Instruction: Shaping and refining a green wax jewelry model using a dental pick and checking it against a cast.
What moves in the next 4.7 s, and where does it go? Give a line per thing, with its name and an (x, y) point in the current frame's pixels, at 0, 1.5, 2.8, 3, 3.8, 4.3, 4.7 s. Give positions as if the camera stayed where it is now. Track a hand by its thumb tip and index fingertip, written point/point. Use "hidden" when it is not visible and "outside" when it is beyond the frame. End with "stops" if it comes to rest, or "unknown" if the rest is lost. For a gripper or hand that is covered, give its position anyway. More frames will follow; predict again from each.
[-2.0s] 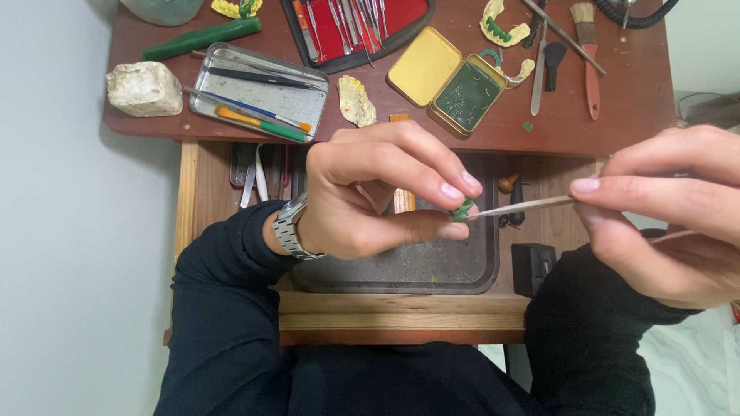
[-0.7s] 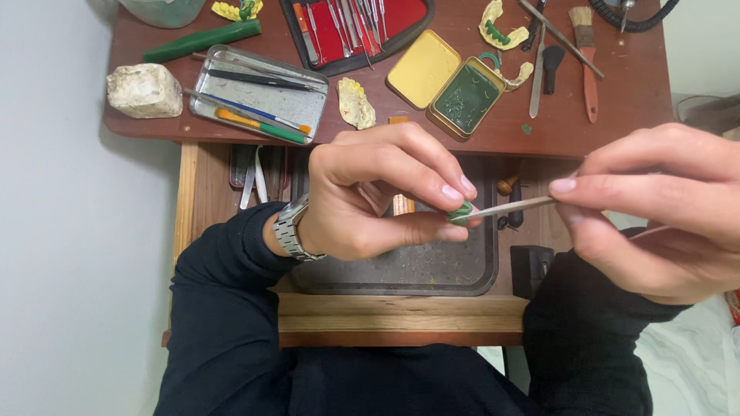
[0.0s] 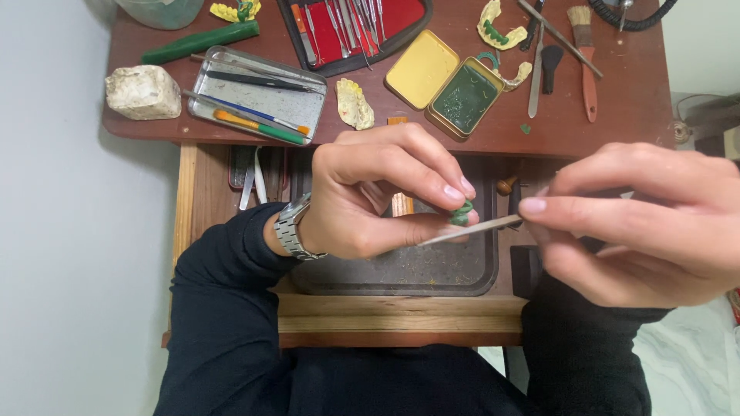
slim metal needle file: (511, 221) (562, 206) (563, 210) (560, 213) (523, 203) (534, 205) (530, 206)
right hand: (539, 220)/(534, 204) (578, 208)/(585, 185) (587, 222)/(594, 203) (585, 239)/(585, 212) (548, 215)/(541, 192) (560, 225)/(553, 196) (553, 216)/(543, 195)

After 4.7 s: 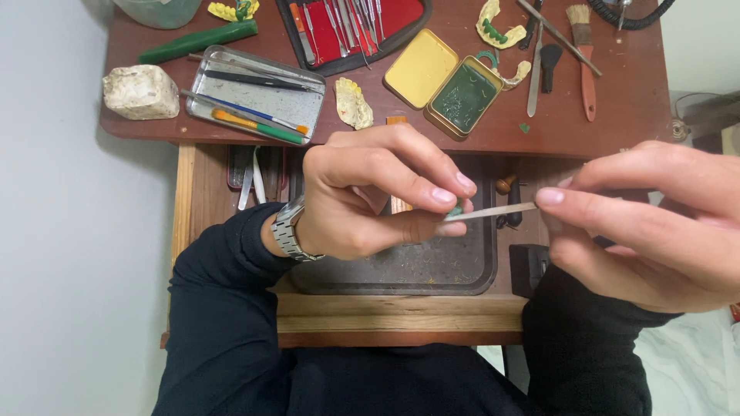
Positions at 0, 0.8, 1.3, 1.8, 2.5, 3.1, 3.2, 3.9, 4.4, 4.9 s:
slim metal needle file: (530, 207) (537, 207) (530, 211) (517, 205) (551, 203) (527, 206) (516, 200) (542, 200) (526, 203) (530, 209)
left hand: (454, 235)/(441, 208) (457, 239)/(450, 214) (455, 238)/(446, 209) (456, 236)/(449, 193) (450, 233)/(438, 195) (457, 239)/(451, 207) (457, 236)/(451, 203) (449, 235)/(441, 197) (451, 236)/(438, 204) (453, 236)/(436, 209)
right hand: (552, 217)/(542, 196) (560, 224)/(555, 196) (555, 232)/(547, 204) (547, 222)/(539, 197) (572, 213)/(577, 195) (553, 216)/(548, 196) (544, 208)/(539, 190) (562, 213)/(569, 189) (550, 215)/(551, 195) (556, 220)/(551, 200)

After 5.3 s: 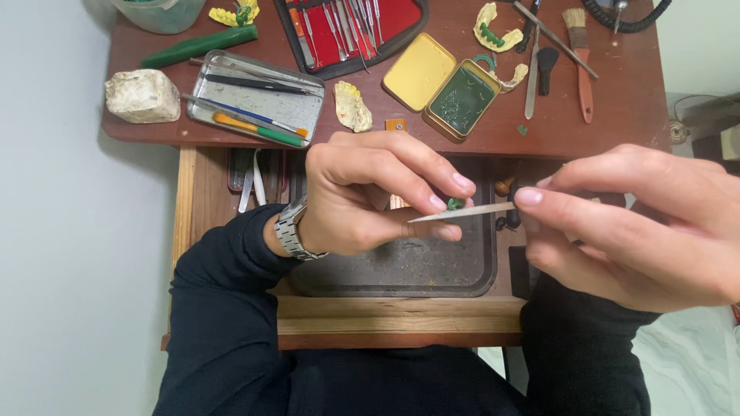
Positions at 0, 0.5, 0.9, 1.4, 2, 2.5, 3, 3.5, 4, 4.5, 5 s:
small green wax model: (456, 205) (444, 209) (446, 213) (453, 212) (453, 204) (453, 206) (447, 210) (453, 211) (450, 189) (446, 196) (442, 208)
slim metal needle file: (504, 207) (556, 199) (550, 208) (521, 210) (510, 204) (514, 210) (553, 204) (524, 203) (577, 178) (537, 200) (561, 199)
left hand: (450, 242)/(430, 213) (444, 238)/(424, 205) (448, 242)/(435, 203) (454, 239)/(442, 210) (454, 237)/(436, 202) (453, 231)/(433, 198) (442, 235)/(427, 169) (451, 231)/(432, 169) (448, 226)/(440, 186) (441, 222)/(420, 173) (436, 235)/(414, 191)
right hand: (532, 221)/(528, 197) (574, 198)/(588, 183) (575, 221)/(576, 196) (548, 223)/(545, 200) (538, 210)/(535, 192) (543, 215)/(536, 198) (578, 214)/(578, 192) (553, 209)/(549, 191) (589, 190)/(617, 168) (557, 205)/(562, 192) (577, 202)/(592, 185)

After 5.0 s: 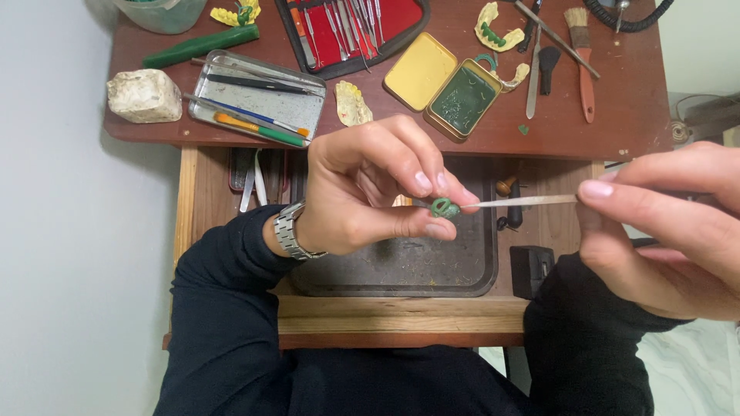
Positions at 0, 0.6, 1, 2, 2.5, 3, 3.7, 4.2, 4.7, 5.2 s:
slim metal needle file: (563, 199) (564, 199) (571, 198) (565, 200) (558, 205) (563, 206) (550, 206) (544, 207) (537, 208) (534, 208)
left hand: (437, 235)/(416, 190) (441, 239)/(417, 207) (445, 256)/(419, 207) (451, 237)/(420, 205) (445, 231)/(429, 201) (454, 221)/(437, 208) (447, 213)/(426, 222) (447, 223)/(436, 225) (440, 235)/(438, 235) (447, 241)/(437, 239)
right hand: (579, 202)/(594, 185) (581, 201)/(597, 186) (592, 206)/(608, 184) (582, 214)/(598, 188) (577, 213)/(588, 192) (577, 211)/(593, 192) (574, 210)/(577, 193) (567, 209)/(568, 195) (561, 211)/(558, 194) (554, 213)/(555, 192)

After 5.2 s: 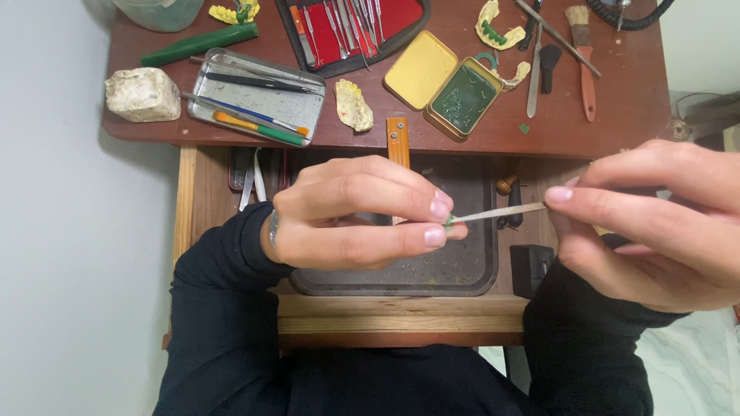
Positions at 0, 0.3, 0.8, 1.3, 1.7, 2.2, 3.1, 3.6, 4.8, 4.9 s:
small green wax model: (449, 221) (451, 223) (449, 226) (447, 229) (443, 232) (449, 239) (439, 247) (436, 247) (432, 226) (436, 225)
slim metal needle file: (535, 207) (539, 208) (538, 206) (533, 211) (554, 220) (510, 223) (571, 215) (540, 218) (556, 199) (570, 197)
left hand: (448, 241)/(438, 239) (452, 239)/(440, 240) (455, 232)/(439, 237) (454, 237)/(434, 235) (447, 232)/(429, 233) (452, 253)/(434, 239) (446, 260)/(425, 246) (447, 264)/(418, 244) (433, 242)/(400, 217) (436, 243)/(409, 223)
right hand: (555, 212)/(557, 191) (564, 212)/(559, 193) (559, 211)/(559, 192) (555, 209)/(554, 195) (577, 231)/(574, 208) (537, 230)/(531, 208) (582, 221)/(594, 199) (570, 248)/(559, 215) (562, 206)/(581, 186) (578, 195)/(599, 183)

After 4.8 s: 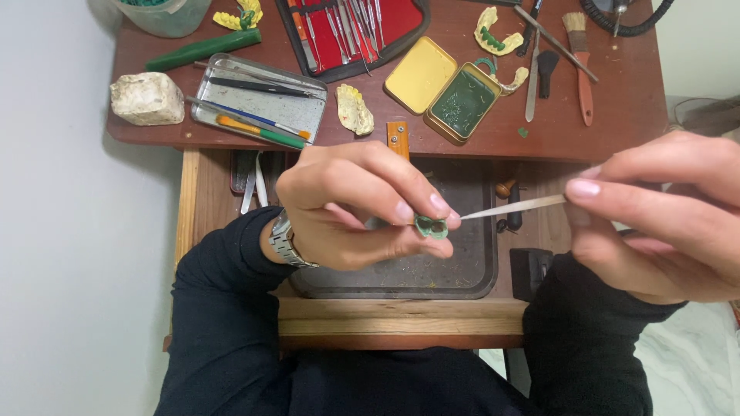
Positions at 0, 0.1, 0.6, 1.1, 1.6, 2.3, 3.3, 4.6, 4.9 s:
small green wax model: (431, 226) (435, 225) (431, 217) (433, 219) (432, 218) (446, 215) (441, 201) (449, 210) (449, 210)
slim metal needle file: (555, 200) (569, 197) (528, 199) (507, 198) (498, 201) (581, 181) (552, 187) (547, 201) (544, 200)
left hand: (432, 242)/(399, 217) (436, 244)/(408, 223) (437, 238)/(408, 213) (434, 235)/(401, 218) (438, 240)/(401, 216) (443, 236)/(426, 210) (440, 225)/(433, 190) (443, 236)/(428, 215) (444, 238)/(429, 216)
right hand: (562, 207)/(580, 187) (577, 196)/(598, 184) (543, 199)/(553, 188) (531, 201)/(534, 188) (518, 209)/(521, 190) (592, 193)/(618, 169) (570, 189)/(581, 172) (562, 200)/(573, 186) (559, 205)/(569, 187)

